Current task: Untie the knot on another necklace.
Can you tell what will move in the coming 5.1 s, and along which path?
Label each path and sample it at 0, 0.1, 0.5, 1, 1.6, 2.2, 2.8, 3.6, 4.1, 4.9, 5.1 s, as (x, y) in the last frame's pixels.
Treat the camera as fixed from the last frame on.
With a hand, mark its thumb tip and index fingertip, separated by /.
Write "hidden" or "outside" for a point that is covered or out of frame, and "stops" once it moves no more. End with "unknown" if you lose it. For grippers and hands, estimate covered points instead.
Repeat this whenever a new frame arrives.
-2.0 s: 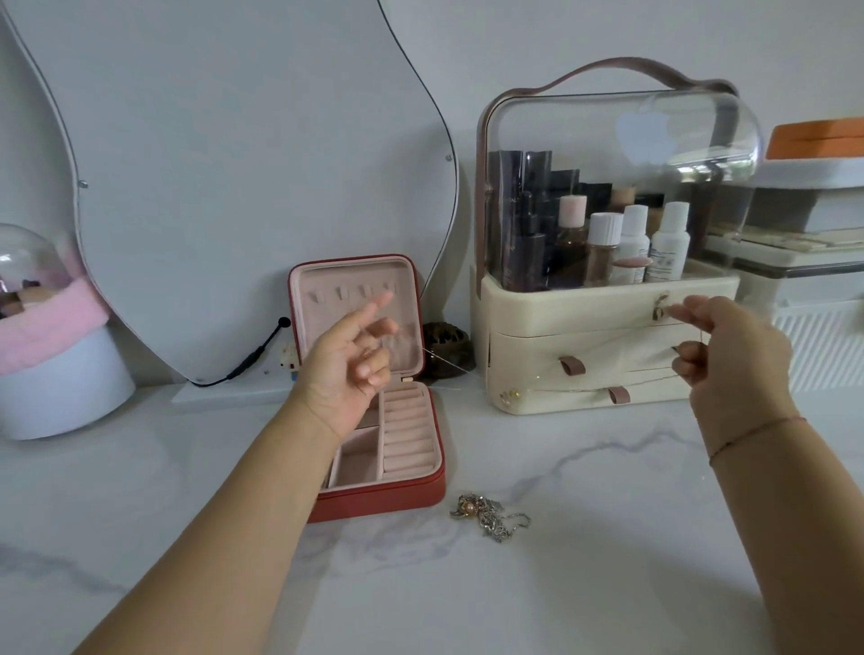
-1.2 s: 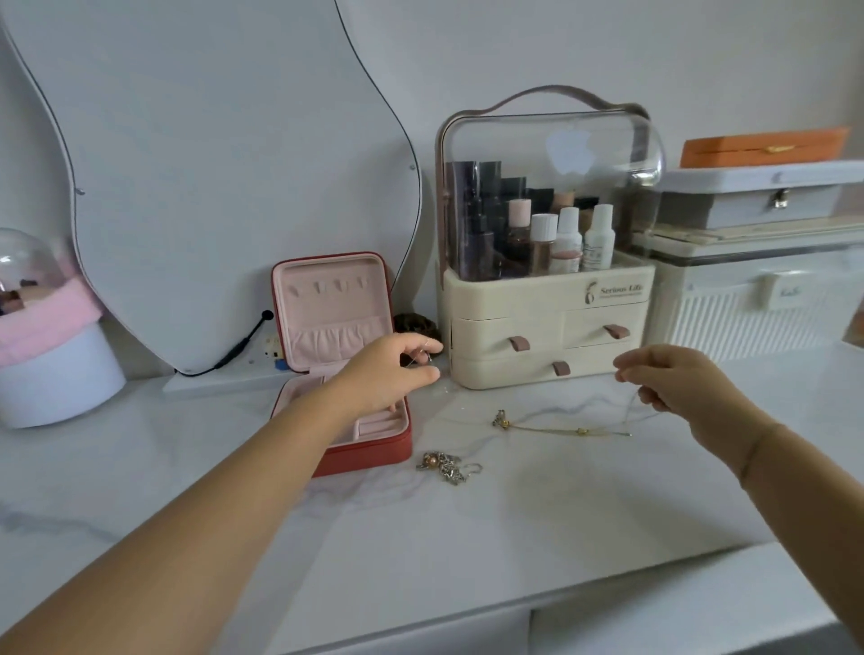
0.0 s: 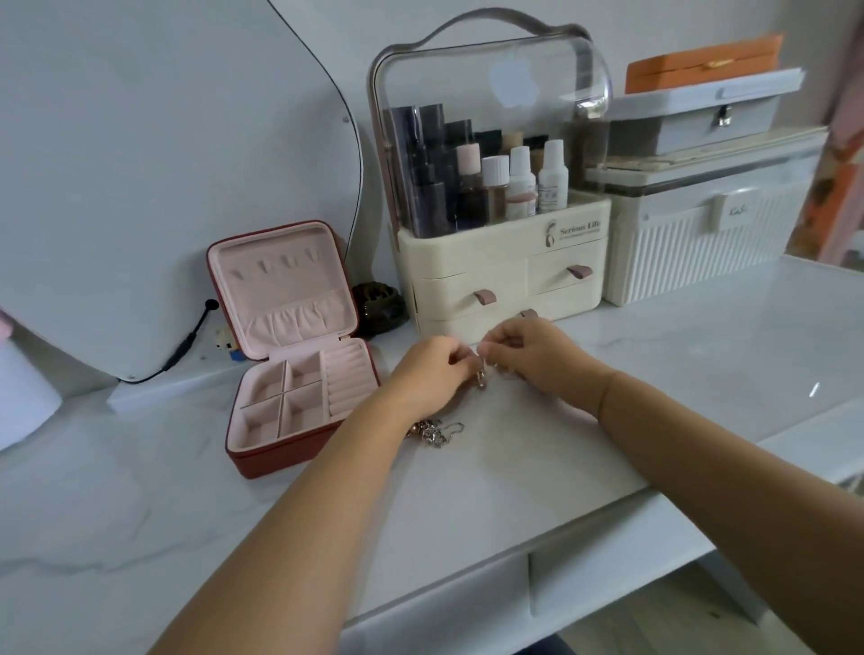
tangled thin chain necklace with pendants: (481, 374) (493, 369) (494, 369) (480, 345) (477, 321) (471, 321) (489, 374) (482, 375) (469, 365) (445, 364) (456, 361)
left hand: (484, 356)/(480, 368) (483, 355)/(488, 357) (497, 358)/(492, 360) (462, 323)/(471, 336) (418, 288)/(426, 304) (369, 270)/(380, 295) (406, 304)/(417, 304) (479, 372)/(472, 368) (448, 317)/(459, 328) (425, 288)/(435, 297) (415, 284)/(426, 293)
right hand: (478, 349)/(481, 356) (473, 342)/(477, 351) (481, 316)/(485, 332) (536, 278)/(537, 290) (568, 269)/(569, 283) (586, 281)/(591, 297) (590, 310)/(604, 331) (489, 365)/(482, 364) (481, 348)/(477, 351) (459, 380)/(455, 374) (461, 350)/(464, 357)

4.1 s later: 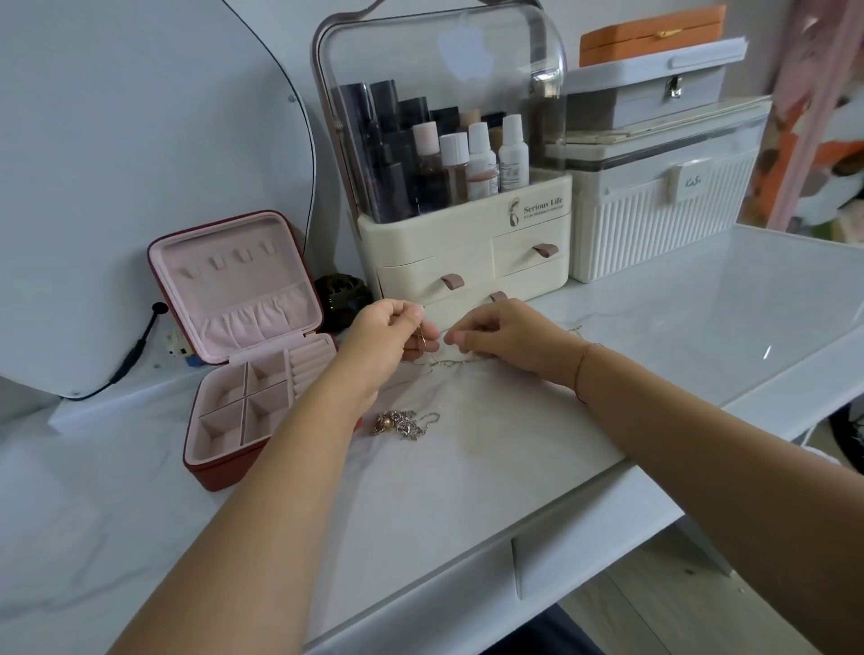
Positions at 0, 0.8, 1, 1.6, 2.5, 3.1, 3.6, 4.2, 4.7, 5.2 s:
tangled thin chain necklace with pendants: (440, 354) (415, 354) (426, 350) (473, 313) (452, 302) (464, 334) (478, 342) (454, 363) (442, 366) (462, 353)
left hand: (415, 305)/(427, 316) (389, 276)/(400, 286) (378, 273)/(390, 281) (359, 267)/(370, 280) (302, 258)/(313, 268) (240, 274)/(267, 280) (255, 273)/(273, 284) (393, 316)/(394, 327) (413, 321)/(413, 331) (452, 337)/(452, 332)
right hand: (451, 336)/(447, 339) (430, 370)/(426, 364) (430, 339)/(434, 346) (527, 251)/(529, 260) (526, 254)/(523, 274) (588, 223)/(595, 281) (618, 226)/(620, 282) (472, 331)/(478, 328) (459, 353)/(461, 358) (445, 323)/(453, 333)

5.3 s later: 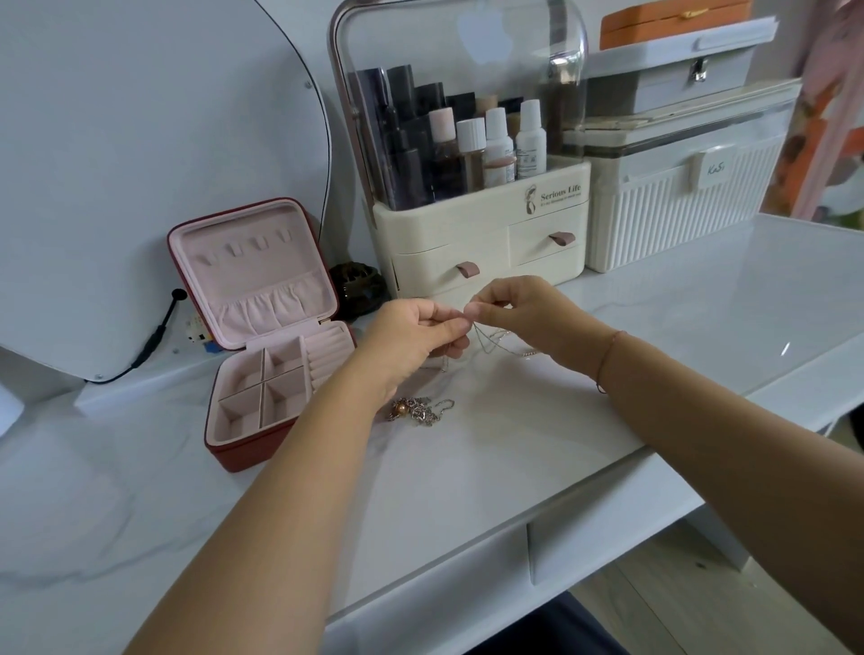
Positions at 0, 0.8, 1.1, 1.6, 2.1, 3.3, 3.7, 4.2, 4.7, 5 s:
left hand: (469, 323)/(468, 323) (479, 313)/(475, 310) (478, 299)/(474, 306) (468, 307)/(469, 315) (477, 296)/(473, 300) (464, 302)/(465, 304) (468, 301)/(468, 304) (455, 304)/(468, 325) (481, 298)/(482, 301) (471, 299)/(474, 303)
right hand: (460, 307)/(469, 318) (464, 297)/(476, 309) (469, 291)/(480, 307) (464, 291)/(476, 308) (468, 287)/(479, 308) (466, 305)/(464, 308) (471, 302)/(469, 308) (483, 299)/(482, 309) (476, 286)/(472, 303) (475, 294)/(475, 307)

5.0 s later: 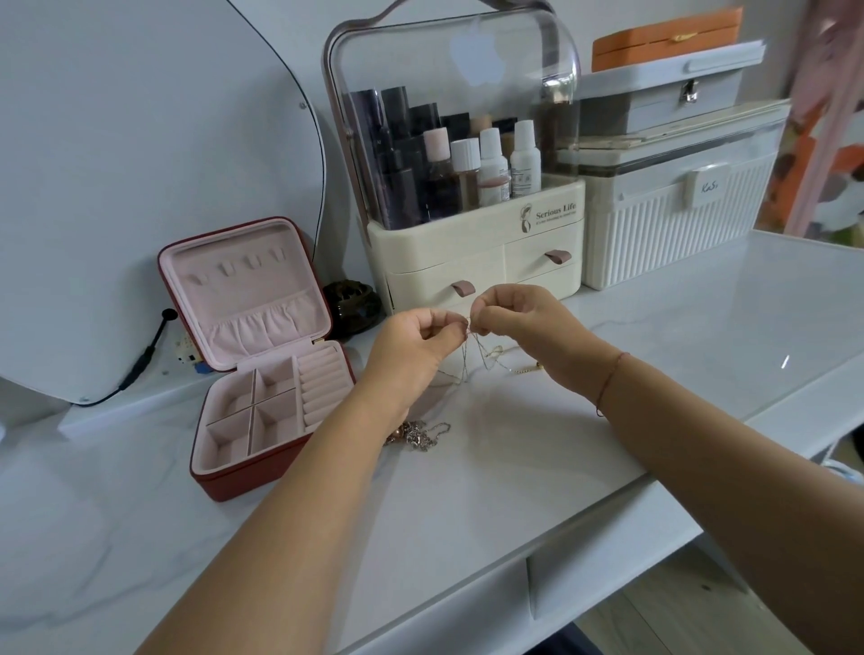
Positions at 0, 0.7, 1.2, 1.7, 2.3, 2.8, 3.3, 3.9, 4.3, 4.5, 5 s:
left hand: (466, 320)/(470, 324) (454, 323)/(456, 321) (459, 318)/(467, 319) (461, 315)/(463, 320) (459, 327)/(468, 338) (461, 330)/(471, 340) (473, 322)/(476, 324) (476, 324)/(471, 330) (448, 316)/(449, 322) (476, 329)/(478, 321) (479, 335)/(477, 326)
right hand: (471, 314)/(471, 327) (458, 333)/(453, 328) (460, 320)/(458, 319) (468, 324)/(469, 330) (461, 341)/(465, 340) (474, 313)/(473, 314) (470, 319)/(482, 319) (465, 327)/(473, 324) (477, 318)/(485, 316) (469, 320)/(478, 321) (470, 323)/(479, 323)

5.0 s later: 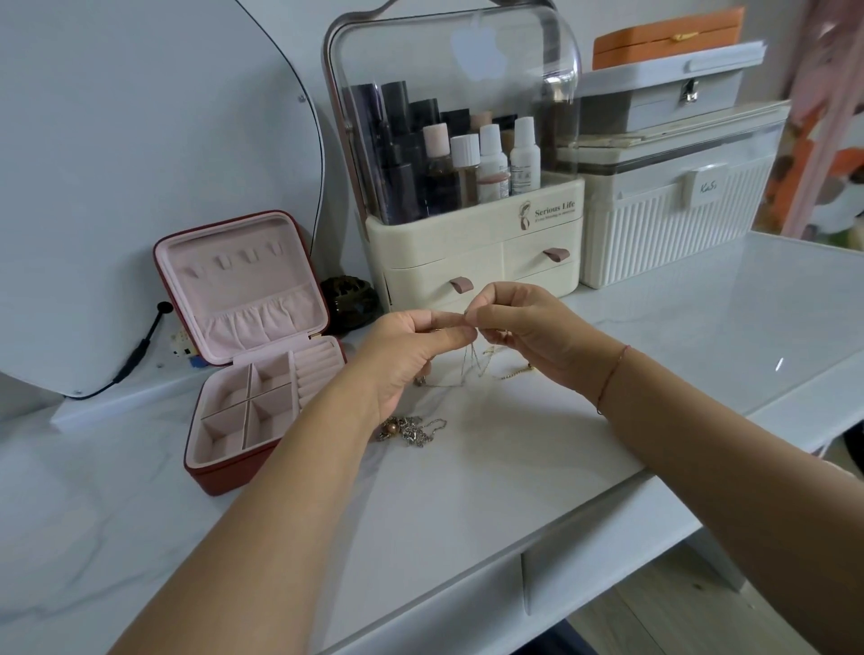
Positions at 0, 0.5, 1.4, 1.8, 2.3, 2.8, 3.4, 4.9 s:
tangled thin chain necklace with pendants: (475, 354) (469, 355) (467, 354) (454, 356) (450, 352) (457, 352) (470, 310) (456, 447)
left hand: (477, 331)/(475, 323) (458, 316)/(465, 322) (447, 324)/(440, 336) (410, 311)/(405, 309) (398, 310)/(395, 313) (335, 260)/(338, 287) (301, 263)/(309, 313) (446, 440)/(446, 427)
right hand: (467, 319)/(477, 319) (466, 329)/(474, 333) (479, 298)/(482, 298) (496, 284)/(512, 285) (495, 294)/(508, 287) (550, 277)/(546, 286) (603, 275)/(609, 285) (471, 433)/(461, 429)

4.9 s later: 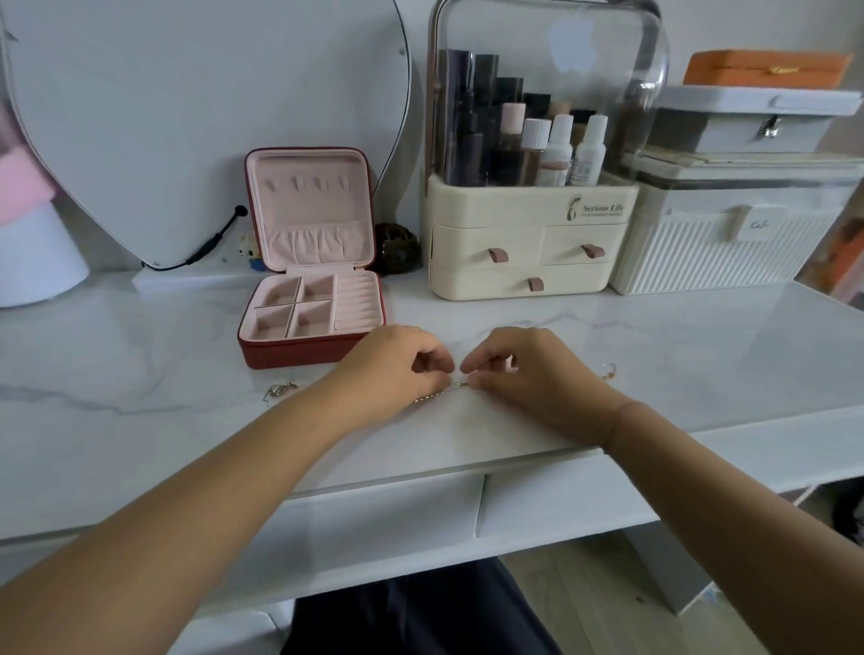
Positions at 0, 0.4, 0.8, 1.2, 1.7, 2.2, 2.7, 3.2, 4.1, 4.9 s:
tangled thin chain necklace with pendants: (456, 385) (450, 380) (492, 334) (481, 310) (471, 320) (475, 307) (476, 304) (467, 306) (492, 320) (493, 321)
left hand: (449, 377)/(452, 367) (446, 378)/(448, 378) (484, 303)/(487, 298) (485, 270)/(486, 272) (481, 270)/(484, 278) (459, 261)/(467, 274) (467, 267)/(473, 277) (451, 264)/(455, 268) (475, 260)/(474, 272) (478, 267)/(474, 274)
right hand: (472, 377)/(464, 373) (461, 379)/(457, 384) (486, 303)/(486, 311) (489, 253)/(489, 258) (481, 263)/(481, 271) (489, 258)/(485, 268) (486, 256)/(488, 261) (483, 256)/(478, 263) (486, 261)/(490, 268) (490, 262)/(484, 264)

